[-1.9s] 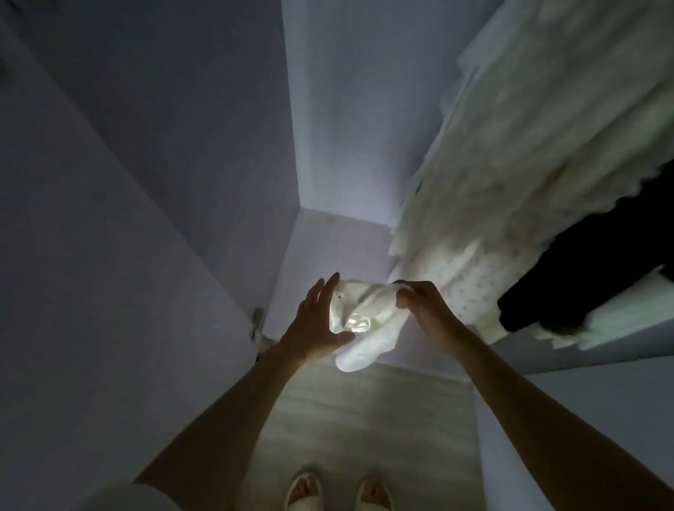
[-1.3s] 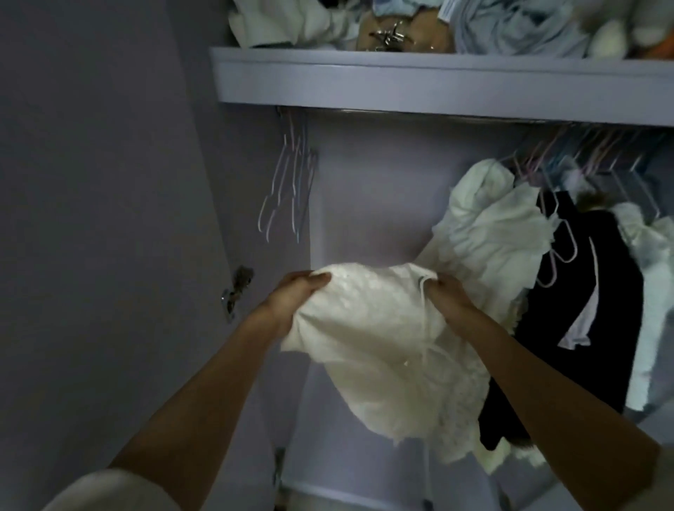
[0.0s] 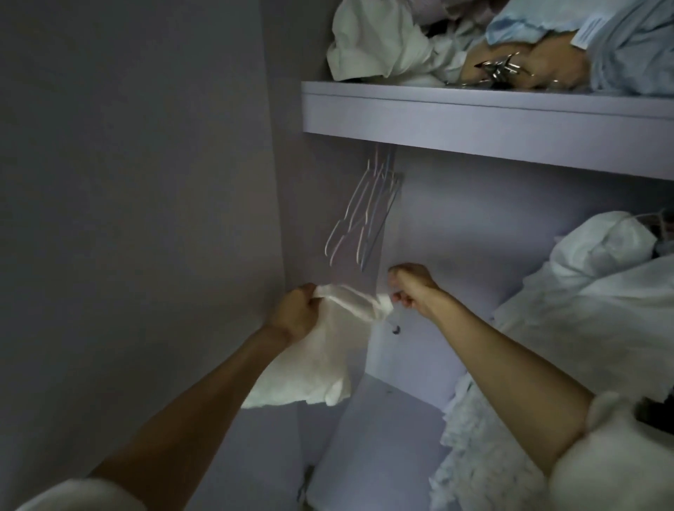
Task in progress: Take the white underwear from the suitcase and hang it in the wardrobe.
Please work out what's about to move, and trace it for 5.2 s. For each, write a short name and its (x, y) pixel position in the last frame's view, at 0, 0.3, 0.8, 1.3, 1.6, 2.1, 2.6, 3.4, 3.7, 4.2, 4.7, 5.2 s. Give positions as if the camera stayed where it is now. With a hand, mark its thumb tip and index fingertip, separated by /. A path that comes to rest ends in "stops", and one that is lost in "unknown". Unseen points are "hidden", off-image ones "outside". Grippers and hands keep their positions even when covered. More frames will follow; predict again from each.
white underwear: (316, 353) (307, 367) (310, 374) (340, 384) (397, 353) (415, 357) (428, 359) (419, 377) (440, 358) (457, 313) (488, 317) (436, 346)
light blue hanger: (379, 211) (372, 214) (415, 214) (452, 359) (435, 418) (466, 397) (478, 387) (467, 409) (465, 419) (493, 386) (458, 397) (506, 381)
left hand: (313, 293)/(316, 294) (299, 294)/(300, 291) (315, 311)/(316, 304) (344, 295)/(343, 295) (375, 281)/(395, 295) (393, 278)/(413, 281) (409, 301)/(423, 307) (396, 312)/(409, 308) (415, 292)/(420, 293) (413, 272)/(430, 270) (450, 261)/(456, 265) (394, 290)/(420, 291)
right hand: (393, 275)/(387, 276) (352, 264)/(350, 264) (397, 261)/(396, 266) (445, 404)/(437, 390) (446, 446)/(434, 446) (456, 421)/(446, 426) (474, 429)/(452, 419) (487, 460)/(459, 459) (481, 458)/(455, 459) (501, 429)/(480, 425) (464, 436)/(447, 438) (509, 428)/(489, 424)

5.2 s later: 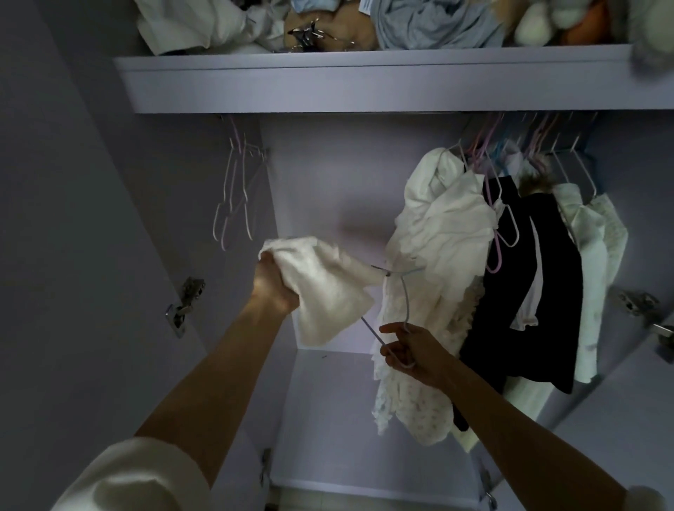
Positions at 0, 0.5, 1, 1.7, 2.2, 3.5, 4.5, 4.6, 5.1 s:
white underwear: (324, 287) (335, 286) (322, 286) (316, 312) (324, 321) (315, 346) (337, 338) (335, 346) (331, 335)
light blue hanger: (388, 298) (365, 349) (367, 317) (365, 287) (368, 328) (350, 301) (359, 283) (358, 289) (356, 295)
left hand: (278, 251)/(298, 244) (285, 237)/(303, 228) (272, 247)/(293, 241) (281, 265)/(303, 274) (294, 272)/(321, 276) (306, 301)/(323, 296) (314, 297)/(294, 297) (323, 303)/(302, 300) (274, 287)/(274, 290)
right hand: (395, 331)/(380, 333) (382, 363)/(368, 370) (373, 340)/(352, 338) (380, 329)/(361, 340) (386, 353)/(366, 366) (362, 367)/(348, 348) (376, 335)/(362, 334) (380, 342)/(364, 340) (388, 345)/(378, 345)

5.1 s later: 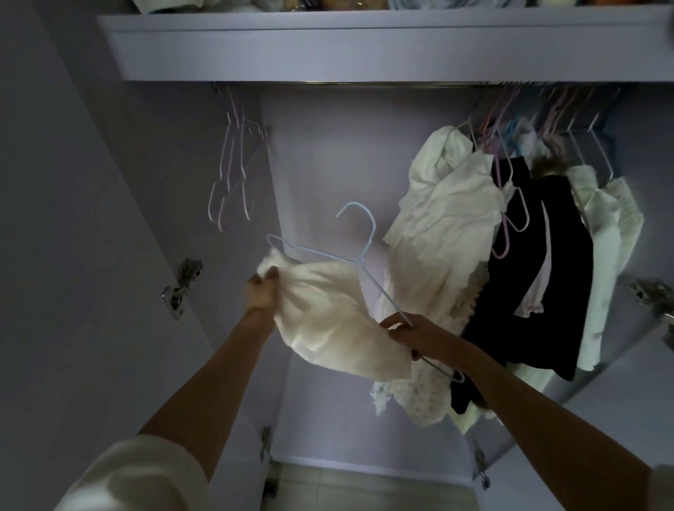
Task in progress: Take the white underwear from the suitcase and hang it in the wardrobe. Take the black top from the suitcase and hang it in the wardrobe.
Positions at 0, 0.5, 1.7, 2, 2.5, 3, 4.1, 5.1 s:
white underwear: (332, 319) (347, 333) (394, 228) (404, 208) (429, 203) (421, 205) hidden hidden
light blue hanger: (358, 279) (366, 280) (423, 182) (442, 174) (474, 165) (458, 177) hidden hidden
left hand: (274, 269)/(273, 273) (296, 285)/(289, 267) (346, 147)/(357, 81) (376, 134)/(379, 50) (379, 129)/(376, 45) (345, 199)/(337, 141) outside outside
right hand: (389, 330)/(379, 330) (394, 328)/(383, 334) (433, 186)/(417, 184) (448, 173)/(439, 168) (482, 176)/(481, 177) (451, 205)/(445, 191) outside outside

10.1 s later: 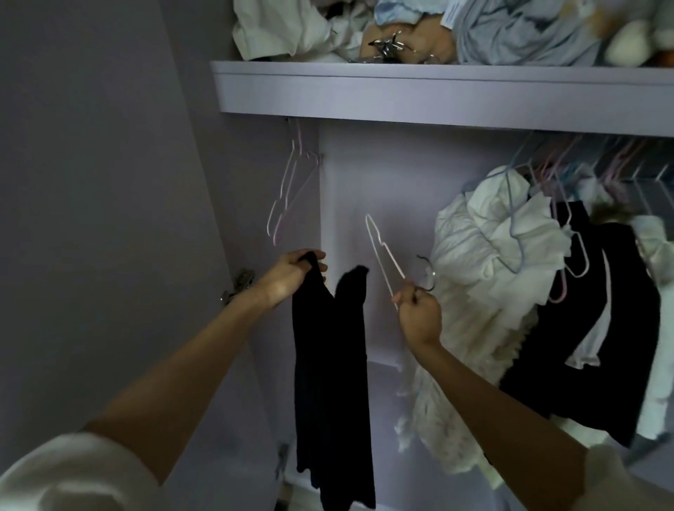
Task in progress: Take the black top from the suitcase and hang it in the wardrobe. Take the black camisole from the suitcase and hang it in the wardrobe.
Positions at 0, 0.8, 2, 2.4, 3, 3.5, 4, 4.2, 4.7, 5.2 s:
black long-sleeved top: (332, 379) (289, 367) (353, 330) (376, 343) (344, 362) (406, 329) (444, 294) (452, 292) (465, 299) (461, 302)
white hanger with metal hook: (395, 269) (347, 239) (404, 258) (400, 246) (369, 248) (411, 207) (466, 179) (492, 193) (497, 191) (506, 198)
left hand: (309, 263)/(323, 259) (285, 258)/(297, 268) (282, 213)/(285, 218) (329, 257)/(324, 243) (289, 237)/(291, 240) (364, 203)/(359, 156) (409, 168)/(425, 95) (414, 164)/(423, 97) (406, 173)/(422, 100) (368, 310)/(365, 263)
right hand: (409, 279)/(392, 301) (399, 252)/(396, 273) (409, 228)/(410, 259) (410, 195)/(414, 221) (436, 269)/(443, 284) (451, 247)/(442, 252) (488, 202)/(482, 193) (507, 216)/(506, 205) (519, 231)/(522, 225) (451, 318)/(442, 297)

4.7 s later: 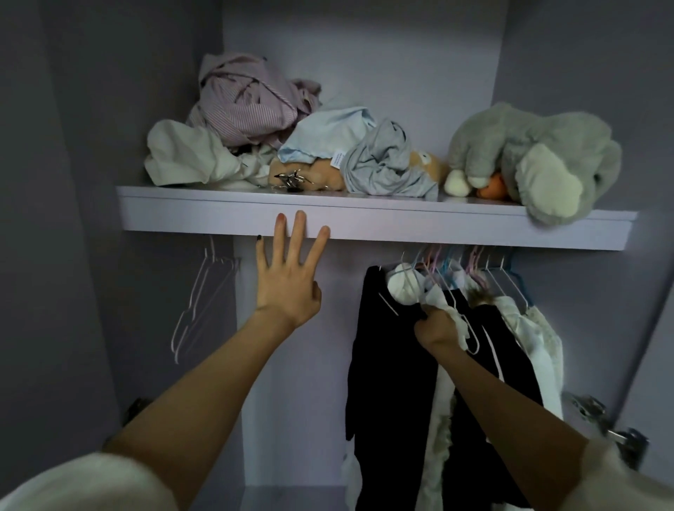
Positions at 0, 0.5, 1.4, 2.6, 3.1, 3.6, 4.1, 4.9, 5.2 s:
black camisole: hidden hidden hidden hidden hidden hidden outside (313, 485) (297, 445)
left hand: (317, 279)/(322, 220) (291, 430)/(285, 373) unknown
right hand: (419, 320)/(420, 314) (377, 420)/(366, 396) unknown

